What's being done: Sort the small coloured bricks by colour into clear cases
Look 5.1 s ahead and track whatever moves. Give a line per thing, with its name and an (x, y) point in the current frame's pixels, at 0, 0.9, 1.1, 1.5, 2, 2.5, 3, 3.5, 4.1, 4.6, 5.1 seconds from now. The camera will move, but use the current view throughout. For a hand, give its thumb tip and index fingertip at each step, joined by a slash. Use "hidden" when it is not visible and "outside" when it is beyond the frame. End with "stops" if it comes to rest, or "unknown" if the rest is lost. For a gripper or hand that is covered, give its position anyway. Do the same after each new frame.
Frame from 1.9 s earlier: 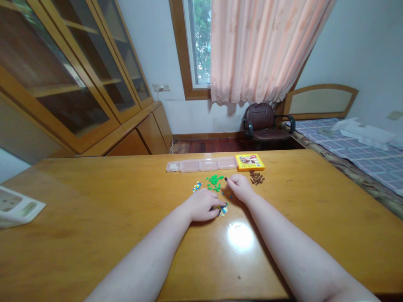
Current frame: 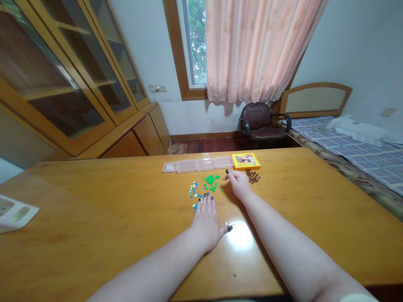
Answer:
pile of blue, yellow and white bricks: (198, 204) (191, 186) (192, 184) (189, 185) (188, 197) stops
pile of green bricks: (212, 182) (212, 182) (212, 182) (212, 182) (213, 182) (211, 184) (213, 181) (223, 178) (224, 180) (225, 178) (224, 176)
left hand: (231, 226)/(217, 199) (205, 195)/(194, 182) (206, 193)/(198, 180) (206, 191)/(193, 180) (211, 191)/(211, 180) (203, 186)/(206, 180) (221, 193)/(212, 179) (225, 183)/(220, 173) (228, 190)/(216, 177) (236, 195)/(223, 181) (229, 190)/(216, 176)
right hand: (228, 173)/(225, 181) (227, 173)/(224, 182) (227, 174)/(224, 182) (219, 184)/(218, 192) (216, 187)/(221, 196) (211, 194)/(213, 175) (217, 190)/(216, 173) (235, 167)/(233, 165) (243, 166)/(240, 167) (242, 167)/(240, 168) (240, 167)/(238, 171)

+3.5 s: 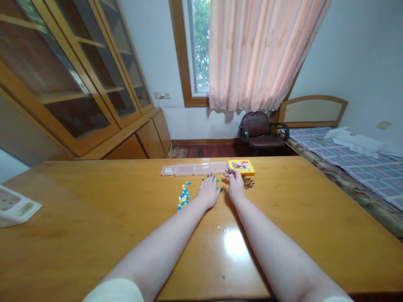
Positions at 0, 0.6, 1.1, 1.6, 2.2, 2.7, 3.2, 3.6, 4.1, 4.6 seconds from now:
pile of blue, yellow and white bricks: (184, 197) (184, 197) (184, 197) (184, 197) (184, 197) (184, 197) (184, 197) (186, 198) (204, 195) (198, 197)
left hand: (221, 188)/(216, 178) (222, 195)/(212, 181) (230, 200)/(218, 186) (223, 194)/(213, 181) (231, 212)/(225, 192) (237, 203)/(230, 187) (218, 212)/(216, 190) (192, 204)/(185, 185) (206, 199)/(209, 186) (191, 184)/(196, 181)
right hand: (230, 173)/(229, 170) (237, 172)/(234, 173) (236, 172)/(234, 174) (235, 172)/(233, 177) (239, 168)/(232, 175) unknown

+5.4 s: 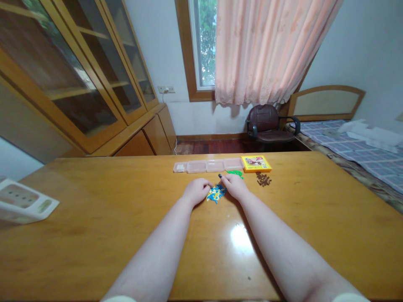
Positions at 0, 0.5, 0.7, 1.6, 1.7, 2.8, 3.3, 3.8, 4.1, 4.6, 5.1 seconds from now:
right hand: (220, 176)/(221, 185) (219, 176)/(222, 187) (219, 176)/(220, 186) (216, 183)/(216, 190) (214, 185)/(217, 192) (219, 178)/(218, 187) (221, 175)/(220, 186) stops

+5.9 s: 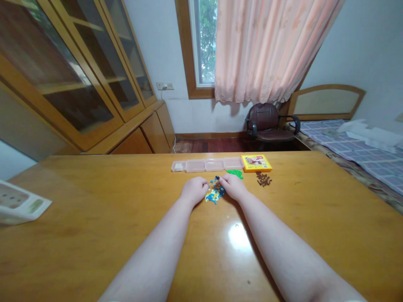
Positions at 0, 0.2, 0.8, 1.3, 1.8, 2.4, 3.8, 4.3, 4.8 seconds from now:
left hand: (207, 185)/(208, 188) (207, 185)/(210, 186) (206, 184)/(207, 189) (206, 185)/(211, 182) (208, 188)/(213, 188) (208, 186)/(214, 182) (214, 194)/(223, 191) (208, 187)/(214, 186) (207, 186)/(213, 185)
right hand: (218, 178)/(217, 185) (218, 178)/(217, 186) (220, 175)/(219, 182) (217, 179)/(217, 184) (215, 181)/(216, 187) (221, 173)/(221, 182) stops

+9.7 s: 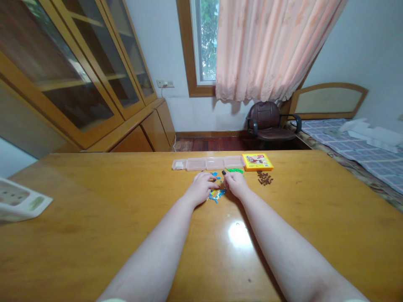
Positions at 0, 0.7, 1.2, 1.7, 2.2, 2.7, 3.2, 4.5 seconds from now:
left hand: (211, 187)/(219, 189) (211, 188)/(217, 192) (212, 188)/(220, 189) (212, 189)/(220, 191) (212, 188)/(220, 190) (211, 187)/(219, 190) (208, 184)/(215, 181) (209, 184)/(212, 178)

